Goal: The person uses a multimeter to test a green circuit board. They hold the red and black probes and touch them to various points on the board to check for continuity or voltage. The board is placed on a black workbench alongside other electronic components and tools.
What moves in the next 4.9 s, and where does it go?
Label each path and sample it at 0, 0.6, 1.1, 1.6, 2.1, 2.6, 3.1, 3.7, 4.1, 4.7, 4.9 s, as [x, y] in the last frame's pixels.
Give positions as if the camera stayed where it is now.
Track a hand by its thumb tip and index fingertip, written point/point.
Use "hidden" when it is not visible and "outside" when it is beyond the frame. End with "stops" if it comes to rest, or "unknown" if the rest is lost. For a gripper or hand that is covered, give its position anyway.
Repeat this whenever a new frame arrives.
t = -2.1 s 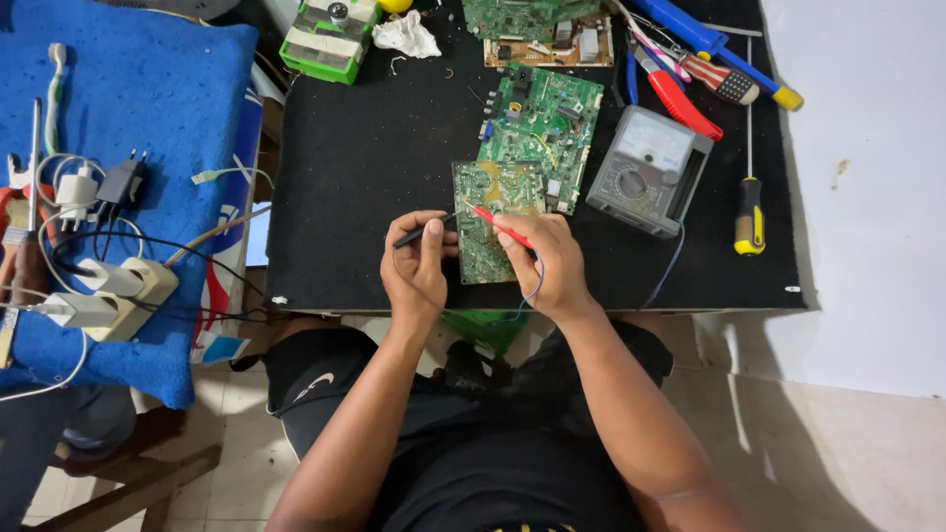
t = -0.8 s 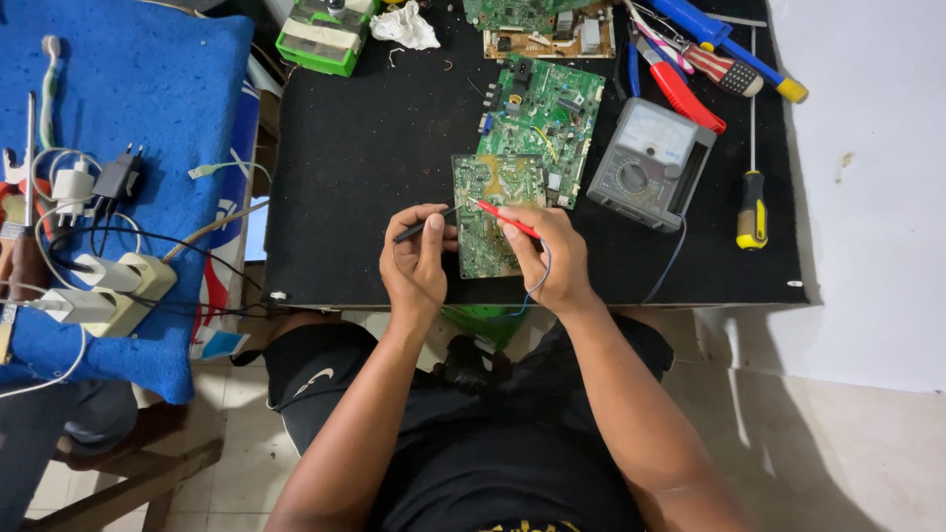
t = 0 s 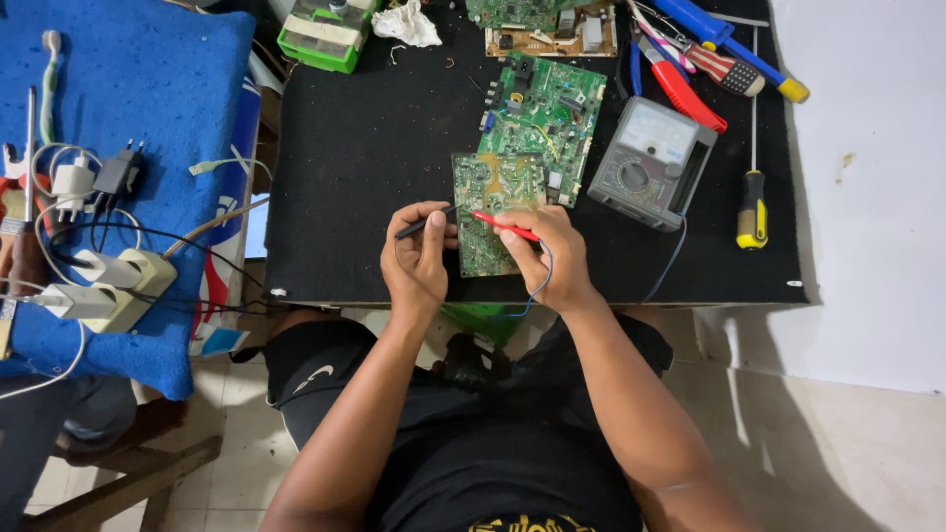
right hand: [500, 228]/[495, 220] [511, 217]/[505, 204] [509, 222]/[504, 211] [498, 227]/[493, 217] [505, 225]/[501, 214] [506, 222]/[502, 211] [505, 223]/[501, 215] [515, 217]/[511, 205] [508, 219]/[506, 210] stops

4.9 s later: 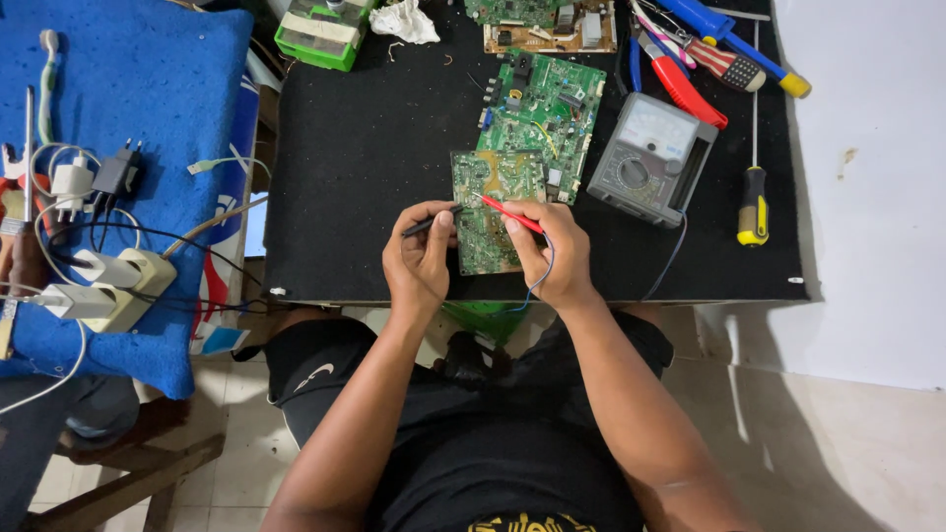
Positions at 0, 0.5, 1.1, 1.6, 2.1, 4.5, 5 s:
red multimeter probe: [511, 214] [510, 218] [507, 212] [506, 209] [503, 214] hidden [595, 155]
black multimeter probe: [427, 223] [422, 222] [422, 221] [421, 222] [422, 220] [406, 211] [424, 210]
left hand: [442, 215]/[443, 210] [434, 215]/[434, 212] [434, 215]/[435, 211] [434, 212]/[435, 211] [433, 214]/[435, 210] [418, 208]/[421, 184] [445, 209]/[438, 187]

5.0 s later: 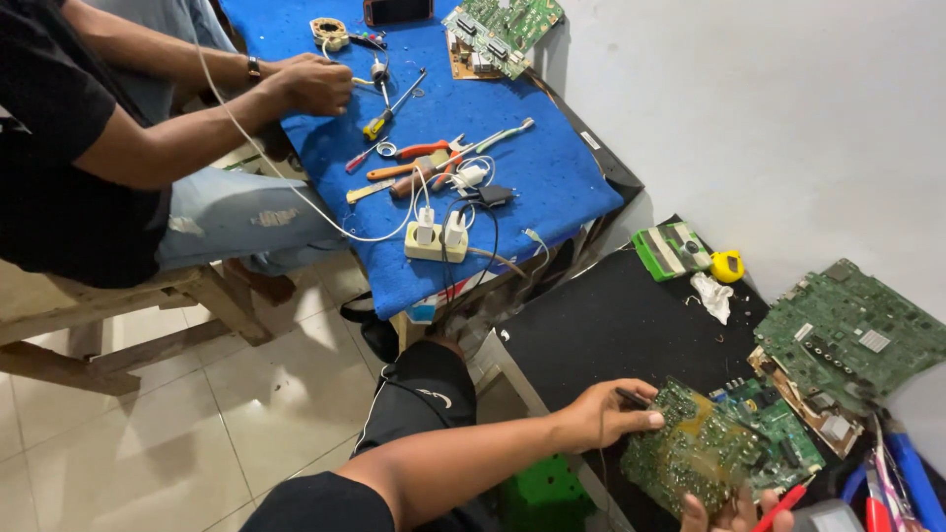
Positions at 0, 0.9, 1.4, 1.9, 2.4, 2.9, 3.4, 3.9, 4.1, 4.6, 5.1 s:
red multimeter probe: [782, 507] outside [777, 531] [753, 494] [753, 502] [763, 505] [752, 492] [721, 473] [729, 474] [717, 475] [689, 483]
black multimeter probe: [636, 399] [612, 374] [622, 380] [627, 386] [631, 393] [634, 395] [630, 391] [624, 377] [631, 378] [633, 386] [635, 388]
small green circuit board with brown patches: [692, 452] [710, 451] [732, 455] [696, 439] [694, 435] [692, 427] [687, 423] [676, 430] [679, 428] [689, 426] [697, 423]
left hand: [657, 416]/[657, 397] [614, 360]/[634, 361] [631, 375]/[639, 358] [638, 383]/[646, 368] [648, 399]/[658, 388] [652, 398]/[659, 389] [646, 397]/[655, 394] [634, 383]/[643, 380] [639, 383]/[650, 382] [648, 391]/[657, 389] [648, 393]/[657, 392]
right hand: [748, 517]/[775, 500] [724, 502]/[753, 521] [744, 507]/[781, 522] [723, 485]/[759, 488] [724, 497]/[761, 496] [725, 495]/[771, 500] [712, 488]/[754, 489] [676, 479]/[724, 468] [678, 478]/[731, 469] [681, 479]/[718, 466] [685, 479]/[687, 472]

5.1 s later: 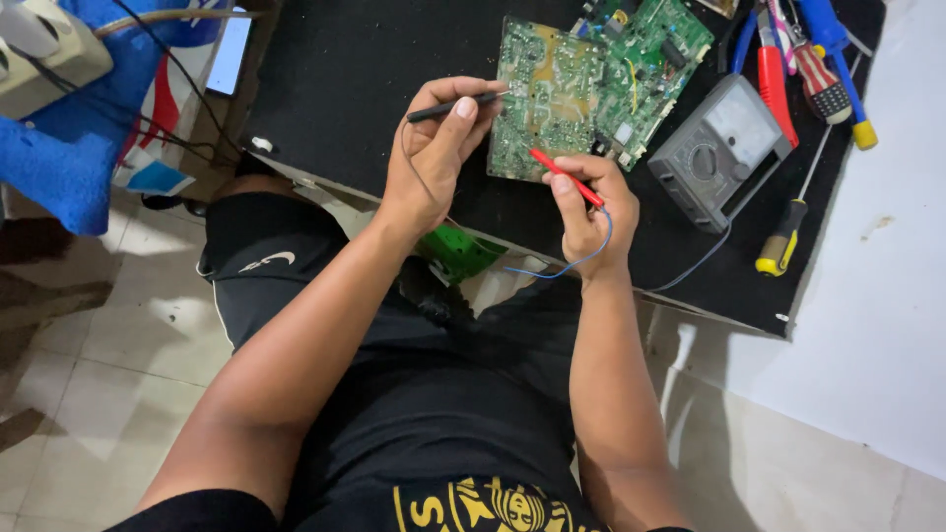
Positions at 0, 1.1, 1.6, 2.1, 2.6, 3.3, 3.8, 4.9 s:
red multimeter probe: [566, 177] [553, 195] [565, 187] [568, 183] [569, 183] [572, 185] [573, 184] [565, 199]
black multimeter probe: [451, 106] [451, 107] [444, 121] [484, 175] [499, 179] [469, 162] [483, 163] [451, 140]
left hand: [469, 104]/[481, 92] [471, 99]/[483, 86] [473, 104]/[488, 92] [499, 184]/[528, 146] [504, 183]/[532, 156] [503, 155]/[503, 141] [499, 170]/[508, 148] [477, 150]/[481, 118]
right hand: [561, 177]/[561, 164] [543, 195]/[544, 188] [554, 186]/[552, 176] [559, 182]/[553, 171] [558, 184]/[553, 171] [562, 181]/[557, 170] [563, 182]/[557, 172] [554, 193]/[550, 188]

